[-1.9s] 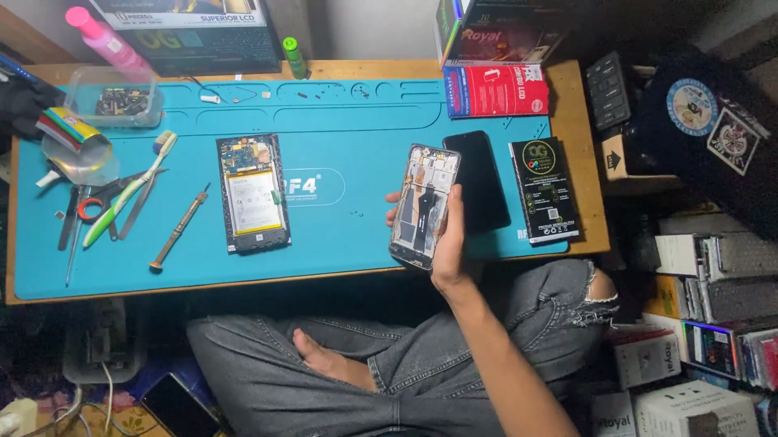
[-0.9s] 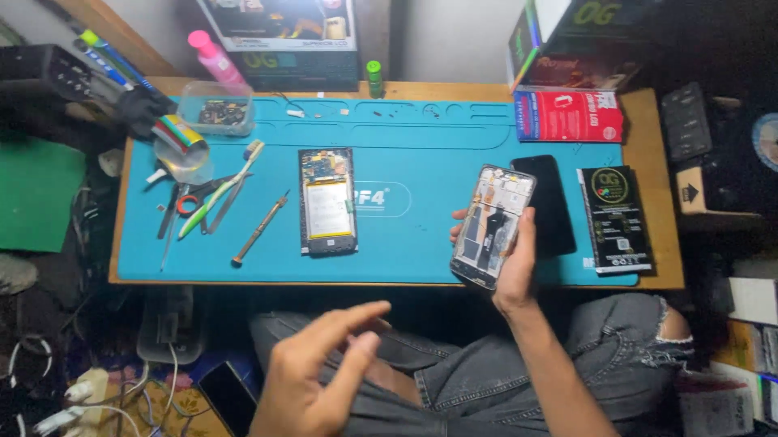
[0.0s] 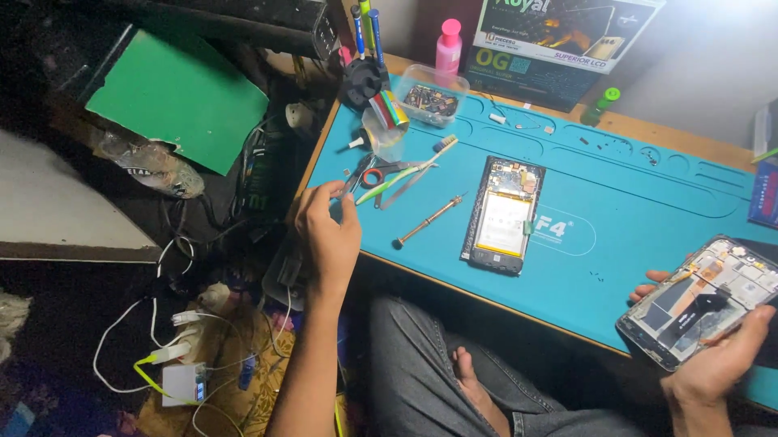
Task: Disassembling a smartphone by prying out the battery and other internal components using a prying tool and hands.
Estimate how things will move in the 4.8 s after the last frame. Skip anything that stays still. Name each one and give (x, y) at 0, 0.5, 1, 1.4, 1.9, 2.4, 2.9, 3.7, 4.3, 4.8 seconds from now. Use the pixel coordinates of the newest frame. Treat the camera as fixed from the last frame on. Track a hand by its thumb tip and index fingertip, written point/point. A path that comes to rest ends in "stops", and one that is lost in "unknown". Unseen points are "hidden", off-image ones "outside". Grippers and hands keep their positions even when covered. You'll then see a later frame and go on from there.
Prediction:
opened phone frame with black flex cable: (699, 302) (704, 299) (710, 305) (719, 308) outside outside outside outside outside outside
curved metal tweezers: (356, 174) (356, 174) (344, 176) (451, 254) (678, 363) (673, 356) (681, 364) (681, 378) (702, 381) (709, 387)
small black speaker module: (646, 342) (646, 340) (649, 344) (662, 345) (692, 329) (700, 326) (722, 331) (732, 341) (751, 351) (771, 359)
left hand: (343, 196)/(341, 183) (357, 181)/(357, 167) (326, 192)/(331, 182) (445, 273)/(451, 257) (685, 370)/(673, 379) (684, 360)/(673, 371) (696, 370)/(682, 378) (698, 385)/(674, 393) (693, 390)/(682, 390) (709, 393)/(702, 405)
right hand: (760, 303)/(684, 253) (770, 307)/(687, 258) (775, 311)/(692, 259) outside/(709, 261) outside outside outside outside outside outside

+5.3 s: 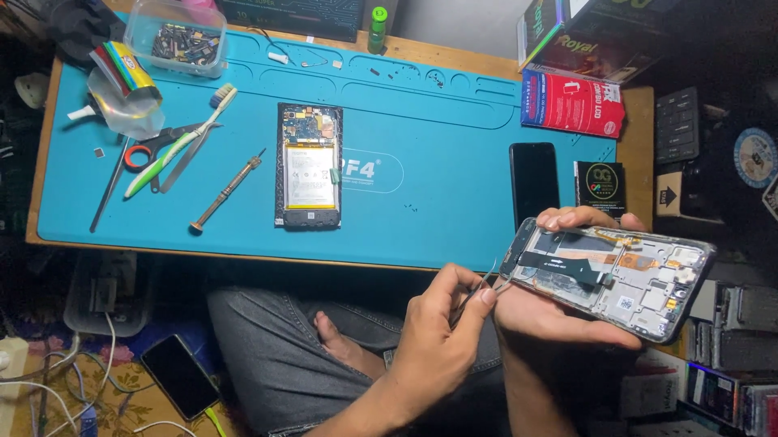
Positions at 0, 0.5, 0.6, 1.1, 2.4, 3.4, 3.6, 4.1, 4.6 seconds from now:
opened phone frame with black flex cable: (608, 276) (611, 278) (609, 280) (582, 216) (497, 209) (561, 204) (573, 219) (542, 241) (549, 253)
curved metal tweezers: (477, 289) (478, 291) (480, 287) (424, 277) (101, 171) stops
small black speaker module: (518, 249) (520, 249) (521, 249) (500, 245) (482, 272) (490, 242) stops
left hand: (489, 291)/(483, 303) (491, 292)/(484, 299) (490, 292)/(482, 298) (437, 282)/(428, 278) (495, 288)/(494, 267) (499, 271)/(483, 246) (499, 260)/(473, 235) (489, 253)/(482, 228) (493, 258)/(482, 240)
right hand: (630, 344)/(627, 219) (630, 345)/(633, 230) (620, 341)/(630, 234) (644, 239)/(574, 174) (541, 180)/(466, 171) (617, 221)/(541, 158) (621, 269)/(565, 170) (566, 299)/(542, 189) (573, 313)/(549, 196)

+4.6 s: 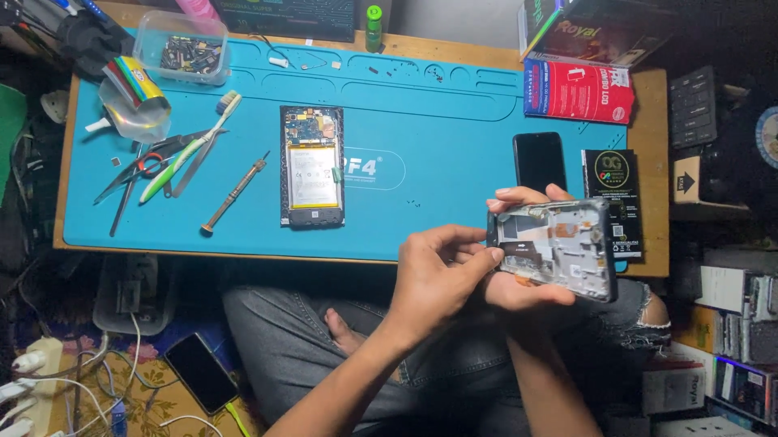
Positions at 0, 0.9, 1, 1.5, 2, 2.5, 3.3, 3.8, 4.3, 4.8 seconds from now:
opened phone frame with black flex cable: (551, 246) (553, 196) (532, 194) (496, 182) (522, 182) (513, 184) (507, 171) (509, 169) (527, 165) (537, 177)
bronze precision screwdriver: (235, 194) (235, 194) (235, 194) (322, 223) (421, 255) (421, 251) (423, 240) (426, 238) (419, 238) (368, 225)
small black speaker module: (492, 232) (496, 239) (487, 242) (467, 238) (482, 241) (480, 243) (480, 231) (482, 228) (490, 224) (499, 236)
left hand: (496, 252)/(485, 235) (464, 241)/(458, 237) (377, 214)/(375, 211) (306, 216)/(307, 209) (423, 258)/(426, 255) (428, 253)/(435, 249) (438, 240)/(430, 236) (440, 239)/(430, 237) (432, 241)/(427, 227) (400, 209)/(397, 200)
right hand: (575, 306)/(551, 188) (604, 204)/(537, 149) (572, 190)/(511, 149) (534, 176)/(477, 153) (561, 182)/(493, 155) (550, 187)/(483, 164) (536, 170)/(475, 159) (538, 171)/(477, 160) (560, 163)/(503, 145) (579, 172)/(524, 149)

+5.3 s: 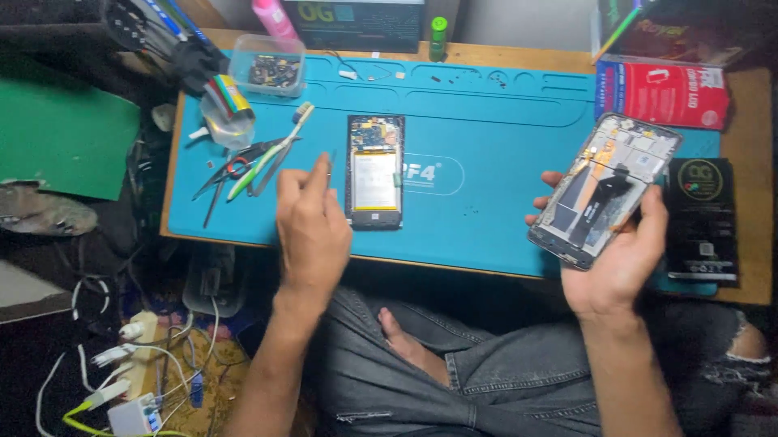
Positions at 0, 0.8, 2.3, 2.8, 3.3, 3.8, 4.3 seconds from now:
opened phone frame with black flex cable: (605, 191) (550, 201) (577, 213) (561, 215) (558, 214) (571, 214) (552, 205)
bronze precision screwdriver: (319, 194) (261, 193) stops
small black speaker module: (559, 248) (525, 268) (479, 160) stops
thin black antenna cable: hidden hidden hidden hidden (548, 270) (504, 249) (476, 239)
left hand: (329, 193)/(324, 156) (547, 284)/(544, 258) (497, 155)/(491, 142) (577, 236)/(568, 227) (548, 270)/(549, 277) (488, 245)/(491, 249) (449, 223)/(453, 223)
right hand: (652, 190)/(581, 159) (599, 192)/(524, 173) (648, 198)/(560, 179) (620, 196)/(548, 186) (618, 207)/(537, 190) (624, 202)/(562, 186) (545, 217)/(587, 184)

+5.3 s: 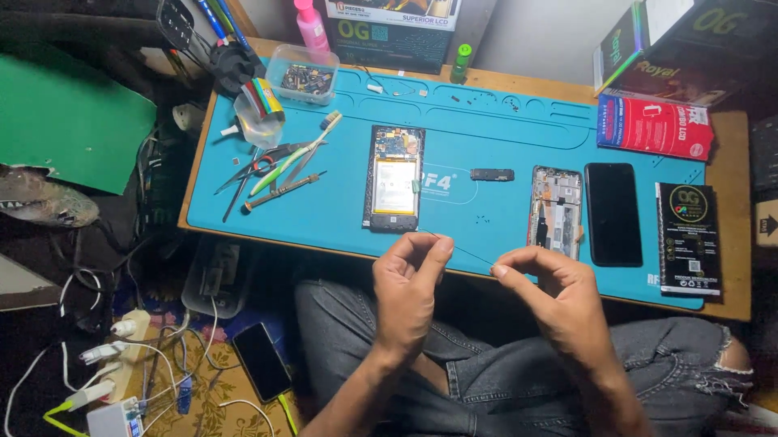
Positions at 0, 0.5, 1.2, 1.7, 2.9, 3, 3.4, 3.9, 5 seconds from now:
thin black antenna cable: (470, 252) (486, 264) (494, 278) (496, 310) (461, 332) (472, 323) (494, 295) (487, 294) (480, 266)
left hand: (448, 240)/(449, 247) (482, 274)/(485, 254) (479, 287)/(476, 295) (466, 327)/(470, 327) (449, 336)/(457, 338) (464, 329)/(469, 332) (487, 297)/(488, 300) (482, 301)/(484, 303) (470, 305)/(465, 305)
right hand: (498, 269)/(496, 273) (499, 269)/(499, 276) (514, 272)/(514, 276) (537, 300)/(529, 296) (467, 335)/(462, 333) (478, 327)/(474, 328) (503, 300)/(497, 297) (497, 302)/(493, 298) (489, 249)/(481, 244)

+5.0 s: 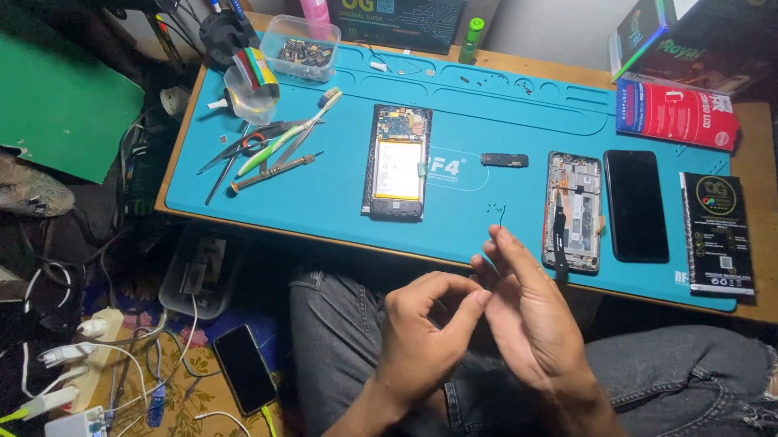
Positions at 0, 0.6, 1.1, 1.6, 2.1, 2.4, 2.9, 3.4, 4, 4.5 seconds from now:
thin black antenna cable: (496, 252) (432, 203) (423, 171) (423, 160) (421, 153) stops
left hand: (486, 295)/(480, 296) (414, 228)/(414, 235) (412, 191)/(410, 198) (410, 189)/(407, 189) (411, 179)/(410, 180) stops
right hand: (505, 235)/(495, 231) (446, 169)/(444, 174) (432, 146)/(435, 141) (431, 141)/(432, 141) (431, 132)/(425, 131) (436, 123)/(429, 118) (419, 124)/(426, 116) (423, 122)/(427, 119) stops

